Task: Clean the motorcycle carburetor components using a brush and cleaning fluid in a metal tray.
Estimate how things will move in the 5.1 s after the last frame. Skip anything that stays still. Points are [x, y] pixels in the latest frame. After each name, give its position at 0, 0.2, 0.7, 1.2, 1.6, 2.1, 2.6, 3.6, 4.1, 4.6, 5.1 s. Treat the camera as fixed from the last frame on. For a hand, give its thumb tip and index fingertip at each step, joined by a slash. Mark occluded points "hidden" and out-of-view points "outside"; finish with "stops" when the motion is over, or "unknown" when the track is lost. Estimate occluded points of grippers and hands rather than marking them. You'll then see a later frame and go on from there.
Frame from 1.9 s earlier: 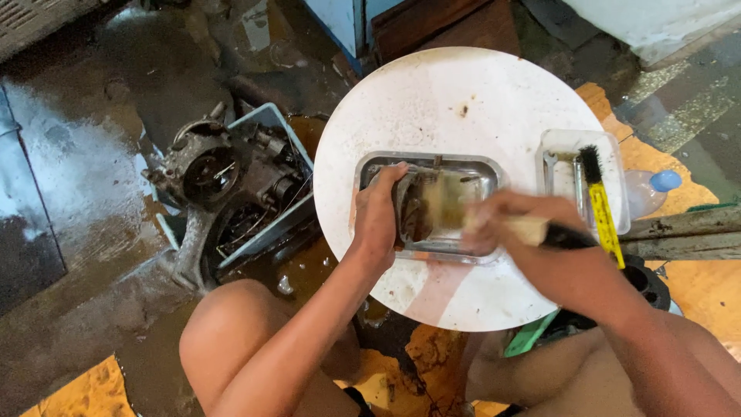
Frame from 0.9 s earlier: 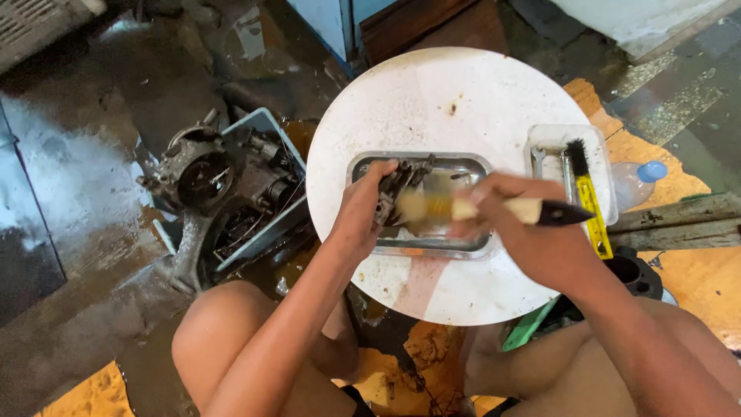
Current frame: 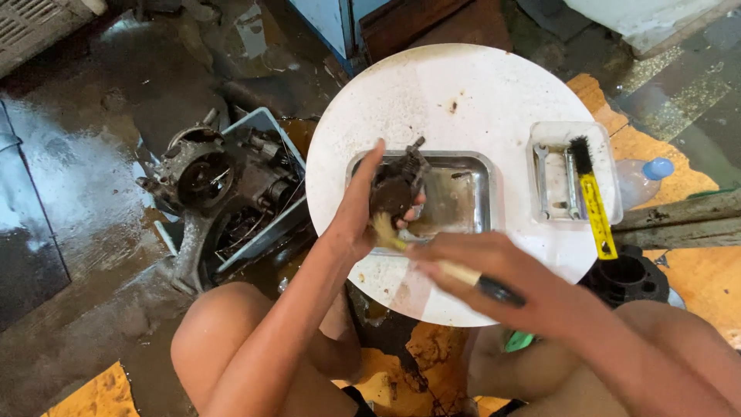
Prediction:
dark grey metal cover with lever: [397, 189] [402, 202] [403, 190] [399, 178] [397, 181] [406, 191] [405, 198] [399, 190] [418, 195] [450, 230] [407, 232]
wooden paintbrush with black tip: [448, 266] [491, 214] [483, 235] [472, 240] [500, 202] [481, 235] [473, 218] [450, 210] [407, 276] stops
clear plastic bottle with blue cap: [636, 181] [636, 181] [636, 181] [636, 181] [636, 181] [636, 181] [636, 181] [636, 181] [581, 176] [556, 174] [581, 136]
left hand: [385, 141]/[421, 182] [417, 173]/[421, 182] [404, 159]/[409, 171] [392, 144]/[422, 183] [391, 146]/[383, 161] [386, 142]/[389, 144] [414, 162]/[425, 191] [392, 142]/[422, 178] [406, 172]/[428, 175] [443, 204]/[451, 199] [407, 205]/[404, 199]
right hand: [431, 276]/[397, 256] [474, 225]/[463, 219] [469, 242]/[454, 253] [446, 248]/[417, 232] [477, 206]/[459, 193] [450, 238]/[439, 250] [454, 226]/[437, 217] [463, 229]/[442, 223] [589, 182]/[596, 147] [539, 198]/[576, 165] [562, 136]/[623, 110]

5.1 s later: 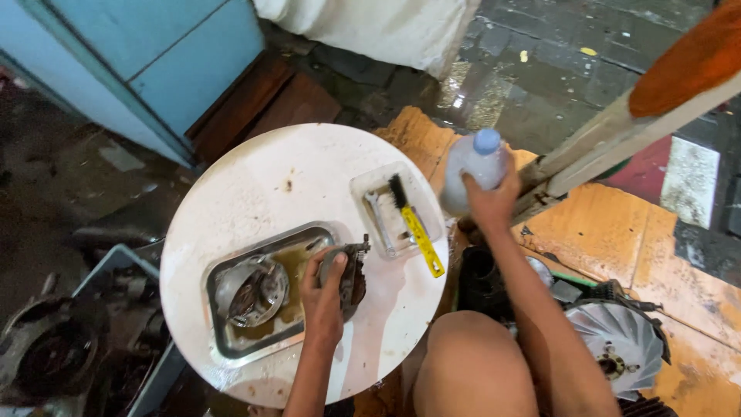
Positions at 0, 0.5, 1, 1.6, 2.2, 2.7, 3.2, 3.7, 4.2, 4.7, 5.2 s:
dark grey metal cover with lever: [346, 280] [362, 260] [370, 253] [364, 260] [368, 256] [371, 263] [368, 259] [360, 252] [368, 251] [370, 265] [358, 254]
clear plastic bottle with blue cap: [474, 174] [530, 214] [521, 244] [503, 249] [513, 258] [508, 252] [485, 212] [499, 158] [450, 98] [413, 118] [398, 123]
left hand: [342, 256]/[339, 250] [342, 245]/[355, 232] [355, 239]/[362, 231] [352, 225]/[361, 220] [343, 217]/[374, 236] [363, 224]/[377, 229] [378, 219]/[365, 223] [345, 217]/[377, 229] [346, 224]/[388, 237] [370, 247]/[377, 244] [337, 224]/[369, 232]
right hand: [465, 173]/[503, 147] [441, 240]/[393, 219] [429, 238]/[418, 239] [434, 238]/[422, 240] [448, 255]/[424, 240] [441, 242]/[409, 219] [459, 239]/[411, 201] [519, 173]/[525, 107] [444, 90]/[486, 45] [412, 108]/[447, 72] [384, 210]/[426, 171]

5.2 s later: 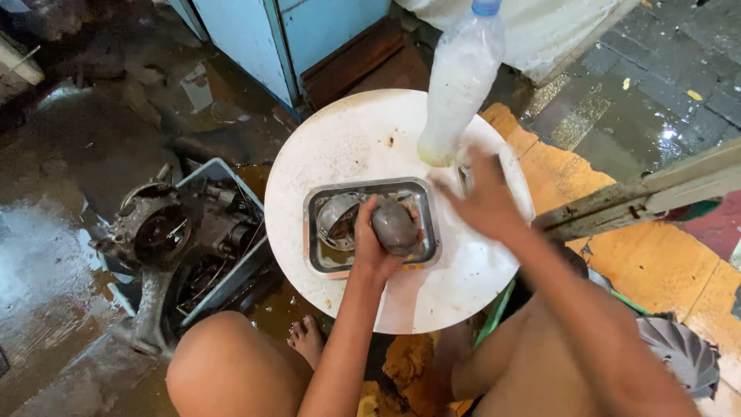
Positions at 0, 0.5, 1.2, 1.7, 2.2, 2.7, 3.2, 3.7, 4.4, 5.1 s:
dark grey metal cover with lever: [394, 226] [406, 210] [379, 215] [398, 213] [389, 222] [382, 230] [387, 228] [382, 225] [392, 232] [391, 238]
yellow wire brush: [512, 205] [512, 205] [512, 205] [491, 197] [402, 224] [391, 237] [382, 249] [400, 241] [407, 212] [407, 230]
left hand: [374, 197]/[404, 206] [399, 183]/[381, 187] [357, 194]/[388, 200] [381, 195]/[383, 205] [368, 201]/[403, 199] [367, 204]/[386, 211] [361, 202]/[385, 192] [363, 205]/[385, 201] [376, 206]/[392, 197] [373, 215]/[381, 208]
right hand: [427, 180]/[466, 146] [422, 192]/[406, 197] [473, 208]/[509, 184] [500, 220]/[505, 215] [422, 269]/[421, 232] [421, 295]/[412, 253] [414, 318]/[404, 270] [433, 315]/[423, 270] [428, 275]/[427, 233] [430, 296]/[425, 254]

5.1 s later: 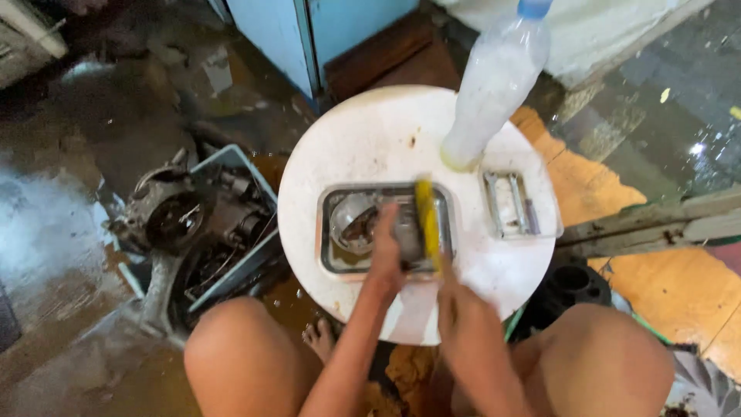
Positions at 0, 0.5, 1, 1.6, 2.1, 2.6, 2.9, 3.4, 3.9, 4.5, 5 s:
dark grey metal cover with lever: [408, 233] [394, 230] [393, 230] [410, 235] [418, 235] [390, 231] [406, 238] [402, 231] [392, 219] stops
yellow wire brush: [431, 229] [418, 256] [417, 260] [425, 222] [406, 245] [418, 253] [416, 234] [408, 241] [410, 247] [425, 232] [424, 251]
left hand: [391, 208]/[399, 200] [380, 203]/[404, 203] [382, 201]/[402, 206] [394, 204]/[418, 208] [394, 215]/[416, 224] [368, 199]/[407, 211] [389, 208]/[419, 216] [379, 210]/[383, 195] [381, 205]/[386, 189] [387, 214]/[390, 197] [385, 210]/[390, 199]
right hand: [446, 298]/[443, 253] [438, 332]/[432, 280] [436, 328]/[434, 279] [450, 284]/[443, 235] [438, 313]/[432, 266] [441, 327]/[437, 280] [434, 304]/[433, 255] [427, 307]/[425, 264] [434, 322]/[430, 275] [438, 305]/[437, 259] [450, 337]/[442, 279]

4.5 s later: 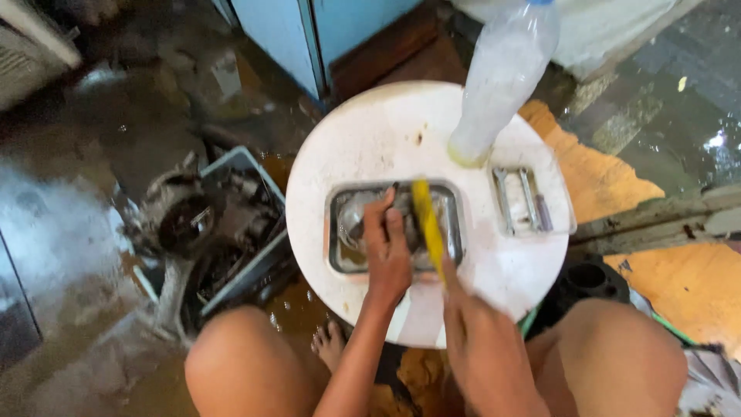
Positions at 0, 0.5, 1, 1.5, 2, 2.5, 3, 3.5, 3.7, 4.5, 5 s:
dark grey metal cover with lever: [405, 220] [402, 224] [407, 223] [404, 219] [401, 226] [403, 224] [412, 229] [412, 224] [415, 230] [416, 231] [408, 224]
yellow wire brush: [432, 232] [431, 251] [437, 252] [449, 261] [439, 264] [435, 262] [439, 247] [441, 248] [447, 260] [440, 252] [431, 255]
left hand: [393, 215]/[397, 198] [391, 211]/[396, 200] [391, 212]/[394, 196] [387, 203]/[395, 199] [394, 210]/[400, 208] [394, 213]/[396, 203] [404, 216]/[410, 211] [395, 209]/[398, 204] [404, 213]/[406, 207] [404, 219]/[406, 211] [393, 210]/[401, 211]
right hand: [446, 305]/[445, 259] [459, 337]/[450, 279] [457, 335]/[453, 288] [474, 336]/[469, 289] [468, 336]/[459, 287] [460, 337]/[451, 289] [456, 321]/[452, 274] [460, 314]/[455, 273] [467, 331]/[457, 292] [455, 322]/[449, 277] [448, 330]/[448, 282]

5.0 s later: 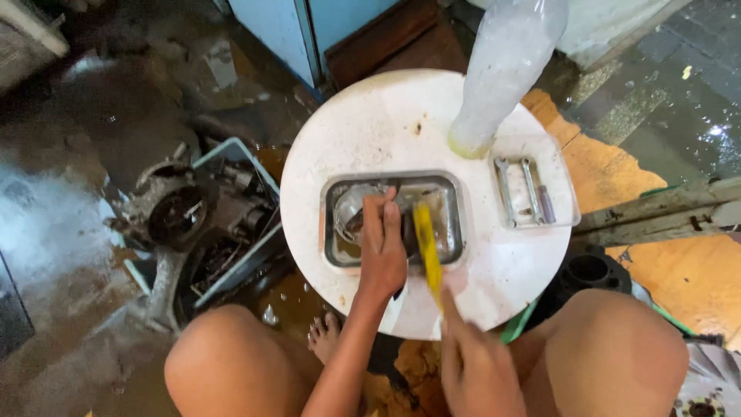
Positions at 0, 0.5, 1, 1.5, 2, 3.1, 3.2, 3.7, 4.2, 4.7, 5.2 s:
dark grey metal cover with lever: [406, 224] [403, 226] [395, 216] [398, 215] [400, 229] [399, 222] [403, 221] [403, 224] [385, 213] [381, 216] [379, 217]
yellow wire brush: [430, 255] [424, 268] [412, 263] [422, 268] [433, 263] [422, 245] [422, 233] [429, 234] [412, 264] [414, 285] [409, 282]
left hand: [391, 209]/[399, 209] [385, 204]/[387, 196] [374, 199]/[379, 196] [380, 199]/[378, 189] [374, 204]/[376, 196] [389, 206]/[387, 197] [390, 208]/[391, 198] [385, 205]/[387, 202] [354, 204]/[362, 204] [354, 203]/[362, 200] [353, 210]/[361, 212]
right hand: [447, 332]/[447, 283] [435, 342]/[441, 297] [425, 335]/[427, 290] [437, 343]/[437, 298] [445, 340]/[447, 293] [432, 318]/[435, 271] [430, 313]/[436, 261] [439, 314]/[441, 267] [437, 341]/[433, 295] [433, 353]/[430, 310] [429, 350]/[425, 310]

